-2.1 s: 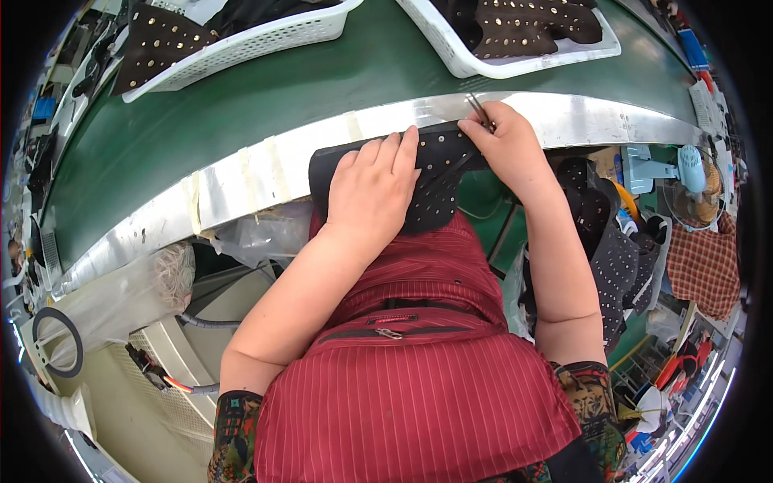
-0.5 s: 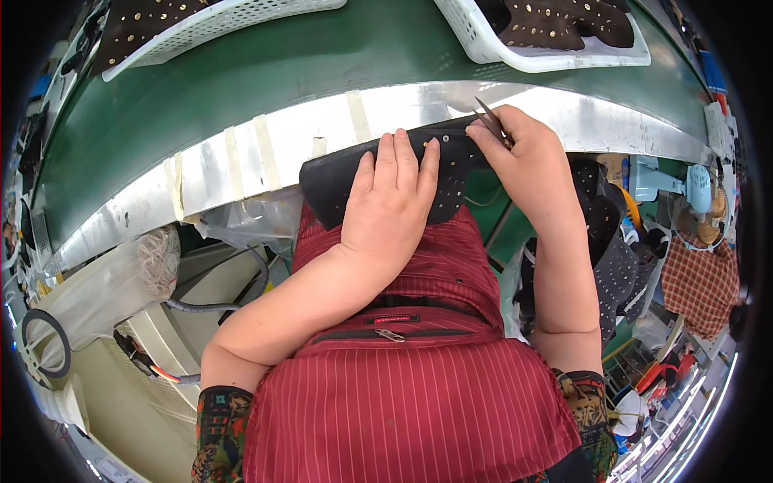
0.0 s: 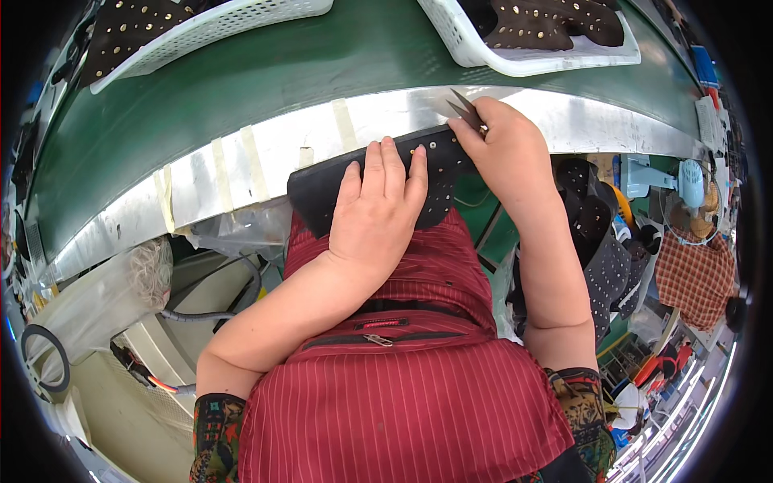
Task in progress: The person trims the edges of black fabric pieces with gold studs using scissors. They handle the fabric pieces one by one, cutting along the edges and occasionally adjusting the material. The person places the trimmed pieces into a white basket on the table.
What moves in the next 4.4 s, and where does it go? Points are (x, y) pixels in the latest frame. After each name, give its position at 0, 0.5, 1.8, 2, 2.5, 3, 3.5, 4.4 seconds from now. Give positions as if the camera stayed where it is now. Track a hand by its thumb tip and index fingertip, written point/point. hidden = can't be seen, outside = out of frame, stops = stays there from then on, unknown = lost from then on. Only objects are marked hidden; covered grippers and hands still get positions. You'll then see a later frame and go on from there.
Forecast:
black fabric piece with gold studs: (389, 179) (383, 177) (367, 194) (364, 191) (363, 192) (366, 192) stops
small dark scissors: (470, 115) (459, 109) (434, 123) (438, 147) (461, 137) (452, 214) (513, 145) (515, 125)
left hand: (400, 194)/(416, 150) (405, 178)/(425, 133) (400, 194)/(408, 164) (402, 199)/(408, 166) (404, 204)/(409, 169) (389, 202)/(403, 166) (383, 201)/(402, 166) (404, 197)/(415, 150)
right hand: (458, 123)/(477, 122) (455, 124)/(472, 117) (424, 147)/(426, 115) (435, 163)/(433, 137) (433, 156)/(428, 140) (430, 211)/(414, 197) (501, 154)/(501, 137) (497, 127)/(495, 113)

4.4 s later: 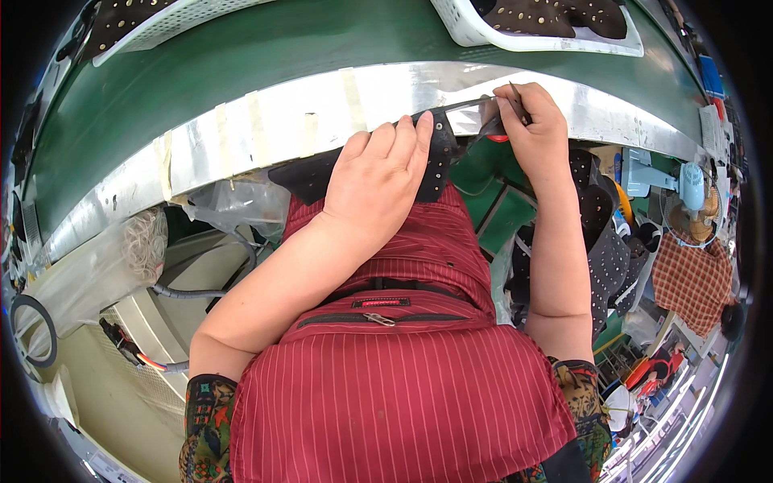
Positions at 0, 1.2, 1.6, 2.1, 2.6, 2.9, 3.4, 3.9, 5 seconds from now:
black fabric piece with gold studs: (374, 159) (409, 166) (406, 197) (314, 146) (271, 100) (244, 98) (246, 85) (261, 52) (317, 91)
small dark scissors: (521, 105) (514, 141) (495, 201) (582, 163) (436, 37) (369, 25) (428, 18) outside (500, 37)
long thin black tape strip: (469, 104) (466, 119) (440, 158) (354, 111) (299, 87) (237, 81) (210, 103) (222, 57) (283, 102)
left hand: (408, 170)/(421, 122) (421, 126)/(411, 118) (389, 153)/(386, 139) (179, 62)/(184, 54) (154, 65)/(162, 60) (112, 78)/(121, 64) (94, 87)/(101, 77) (111, 59)/(122, 52) (163, 86)/(172, 76)
right hand: (503, 106)/(502, 92) (501, 142)/(514, 124) (476, 195)/(489, 182) (544, 160)/(555, 129) (417, 46)/(409, 36) (347, 41)/(353, 43) (384, 23)/(392, 24) outside (468, 44)/(465, 43)

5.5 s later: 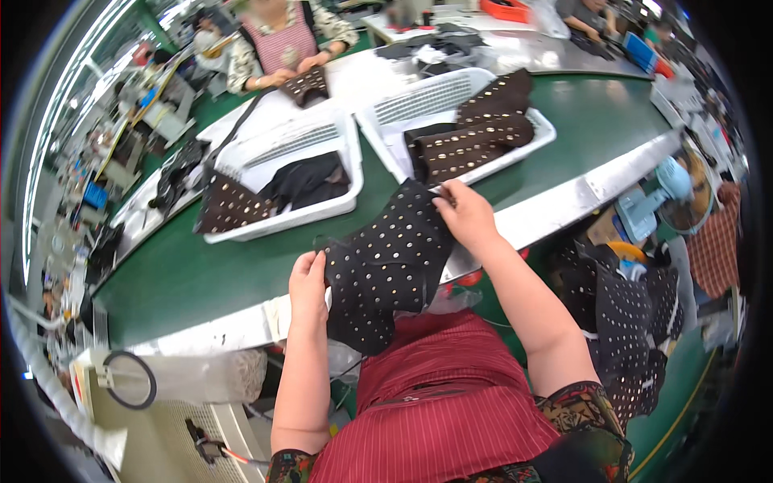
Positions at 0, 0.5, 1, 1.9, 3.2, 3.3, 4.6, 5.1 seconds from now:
black fabric piece with gold studs: (386, 263) (394, 273) (401, 272) (401, 270) (405, 274) (405, 272) (390, 284) (392, 283)
small dark scissors: (446, 197) (460, 207) (477, 302) (447, 308) (561, 270) (556, 274) (377, 256) (369, 263)
long thin black tape strip: hidden hidden hidden (420, 317) (446, 321) (446, 324) (352, 343) (355, 341)
left hand: (321, 253)/(326, 251) (324, 256)/(329, 256) (326, 256)/(330, 254) (329, 254)/(335, 254) (334, 259)/(342, 256) (335, 260)/(342, 258) (346, 279)/(349, 272) (348, 282)/(349, 273)
right hand: (439, 202)/(446, 194) (453, 217)/(459, 207) (463, 304)/(468, 297) (426, 320)/(434, 308) (540, 276)/(540, 268) (537, 278)/(538, 271) (357, 272)/(360, 269) (359, 274)/(367, 271)

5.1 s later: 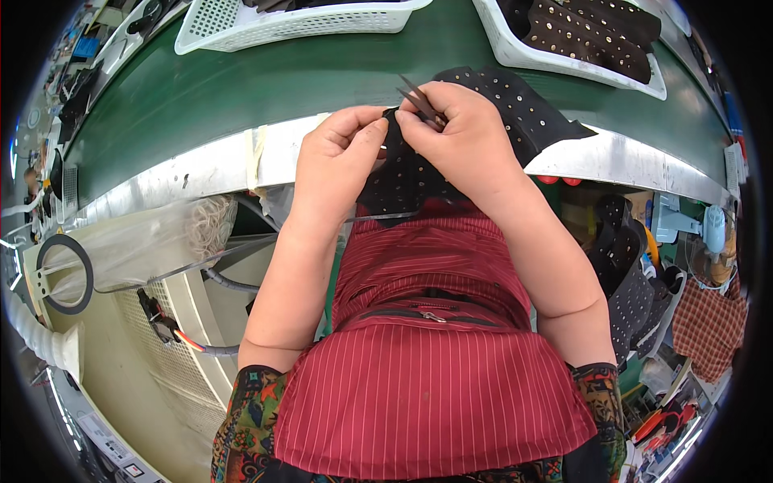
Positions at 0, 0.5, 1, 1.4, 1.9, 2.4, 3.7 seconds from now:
black fabric piece with gold studs: (449, 147) (449, 147) (450, 144) (448, 146) (429, 149) (433, 148) (420, 166)
small dark scissors: (424, 106) (451, 107) (440, 103) (416, 119) (435, 103) (420, 99) (418, 132)
long thin black tape strip: (368, 217) (367, 213) (369, 217) (353, 232) (344, 224) (352, 219) (335, 220)
left hand: (381, 124)/(385, 112) (366, 114)/(377, 109) (362, 126)/(369, 125) (377, 132)/(368, 106) (348, 129)/(338, 116) (348, 137)/(331, 131) (357, 166)/(354, 151)
right hand: (406, 118)/(416, 117) (425, 116)/(430, 109) (419, 113)/(430, 114) (401, 128)/(412, 124) (416, 111)/(426, 113) (406, 108)/(417, 104) (403, 143)/(404, 128)

